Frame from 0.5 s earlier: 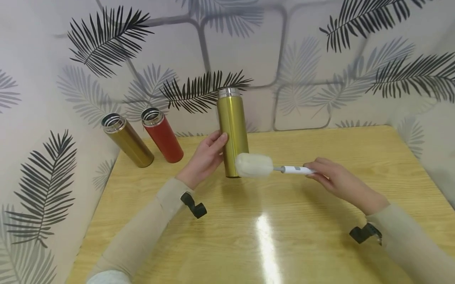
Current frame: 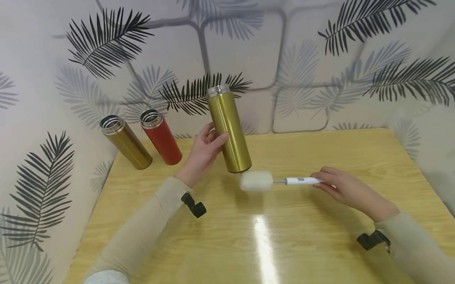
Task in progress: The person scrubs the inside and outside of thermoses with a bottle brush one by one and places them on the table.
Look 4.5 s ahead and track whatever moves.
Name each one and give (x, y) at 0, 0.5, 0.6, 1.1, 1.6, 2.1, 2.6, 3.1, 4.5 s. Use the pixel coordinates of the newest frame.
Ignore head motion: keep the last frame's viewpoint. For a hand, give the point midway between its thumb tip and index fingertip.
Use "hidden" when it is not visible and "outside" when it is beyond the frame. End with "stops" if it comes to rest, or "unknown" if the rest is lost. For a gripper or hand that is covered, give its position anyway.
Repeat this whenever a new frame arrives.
gold metal thermos: (230, 130) (231, 128) (231, 129) (230, 126) (232, 127) (217, 130) (203, 135) stops
white sponge bottle brush: (283, 181) (281, 165) (278, 165) (273, 170) (272, 168) (284, 169) (291, 169) (290, 168) (327, 167)
left hand: (226, 129) (231, 130) (232, 133) (231, 129) (233, 132) (218, 133) (205, 137) (204, 138) (209, 168)
right hand: (305, 180) (306, 171) (304, 170) (300, 173) (298, 173) (307, 180) (312, 182) (310, 181) (344, 182)

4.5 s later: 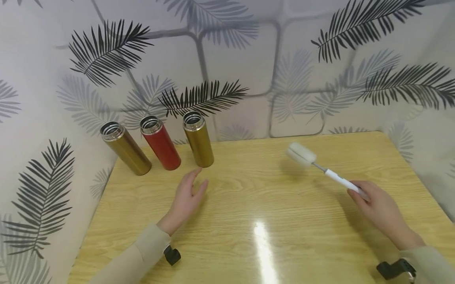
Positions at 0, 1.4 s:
white sponge bottle brush: (323, 170) (347, 171)
right hand: (341, 185) (352, 194)

